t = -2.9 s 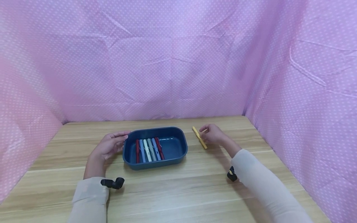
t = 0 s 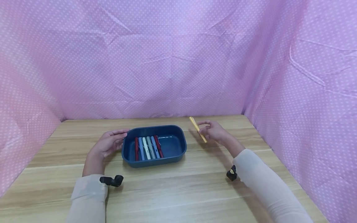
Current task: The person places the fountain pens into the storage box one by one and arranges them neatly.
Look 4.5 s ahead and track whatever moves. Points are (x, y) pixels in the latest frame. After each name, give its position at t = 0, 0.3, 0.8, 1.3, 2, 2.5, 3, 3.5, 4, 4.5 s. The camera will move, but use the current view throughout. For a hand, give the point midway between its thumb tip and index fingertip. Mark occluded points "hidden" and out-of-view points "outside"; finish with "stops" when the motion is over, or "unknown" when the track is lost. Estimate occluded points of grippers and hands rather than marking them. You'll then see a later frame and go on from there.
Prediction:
yellow fountain pen: (198, 129) (196, 129) (189, 130) (179, 131) (168, 137) (165, 142) (164, 143) (164, 145) stops
right hand: (198, 129) (196, 128) (188, 129) (177, 130) (166, 136) (164, 142) (162, 144) (163, 146) stops

